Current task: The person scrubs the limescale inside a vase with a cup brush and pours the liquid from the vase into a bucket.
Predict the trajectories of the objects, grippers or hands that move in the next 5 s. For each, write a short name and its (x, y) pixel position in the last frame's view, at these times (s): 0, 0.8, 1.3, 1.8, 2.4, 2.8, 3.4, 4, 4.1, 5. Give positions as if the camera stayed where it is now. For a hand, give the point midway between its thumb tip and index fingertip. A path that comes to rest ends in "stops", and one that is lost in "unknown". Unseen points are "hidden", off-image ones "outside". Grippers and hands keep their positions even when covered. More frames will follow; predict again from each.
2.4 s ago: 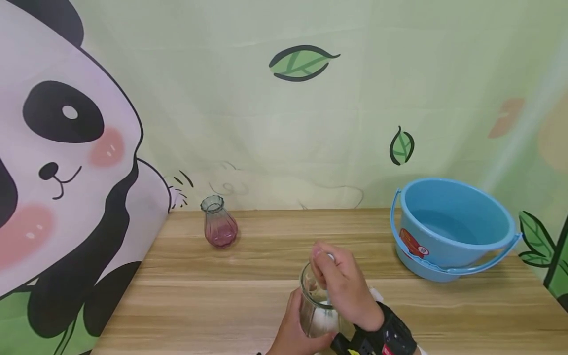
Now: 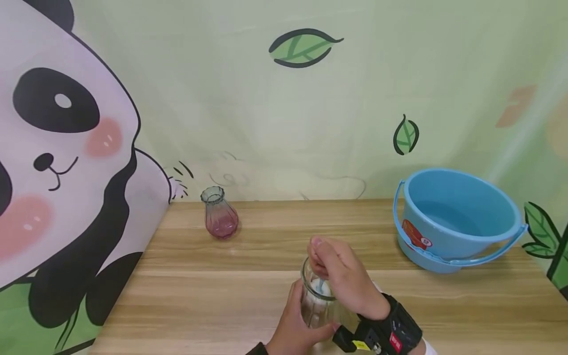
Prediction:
right hand: (313, 248) (321, 244) (331, 236) (325, 240) (312, 250) (313, 247) (318, 240) (312, 242) (312, 242) (325, 235)

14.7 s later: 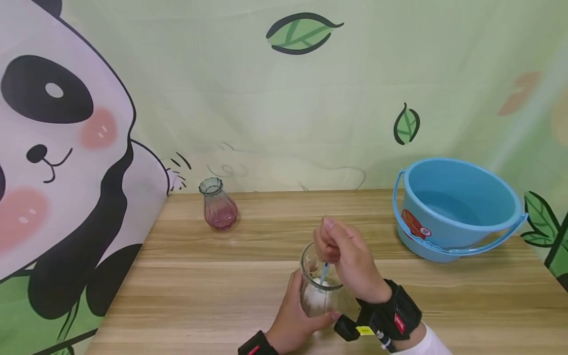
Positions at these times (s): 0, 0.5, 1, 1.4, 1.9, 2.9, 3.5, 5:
right hand: (324, 231) (320, 232) (316, 235) (314, 237) (312, 238) (319, 236) (323, 232) (312, 238)

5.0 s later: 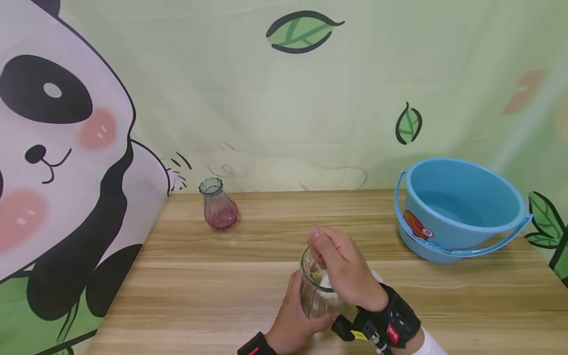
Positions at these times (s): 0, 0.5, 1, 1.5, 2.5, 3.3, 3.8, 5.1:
right hand: (312, 240) (316, 238) (322, 233) (323, 232) (315, 239) (314, 241) (315, 241) (318, 236)

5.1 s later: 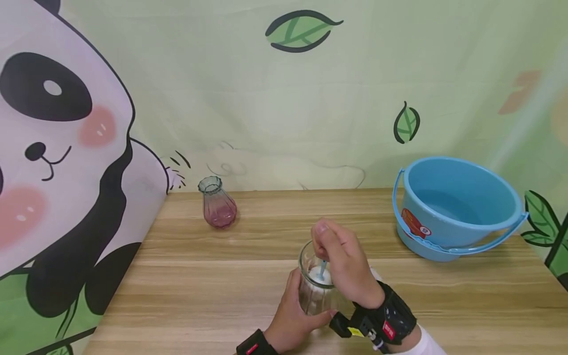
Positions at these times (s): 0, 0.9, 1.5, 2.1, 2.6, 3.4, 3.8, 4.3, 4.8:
right hand: (316, 233) (314, 235) (318, 232) (323, 229) (322, 230) (317, 233) (316, 236) (319, 234) (327, 226)

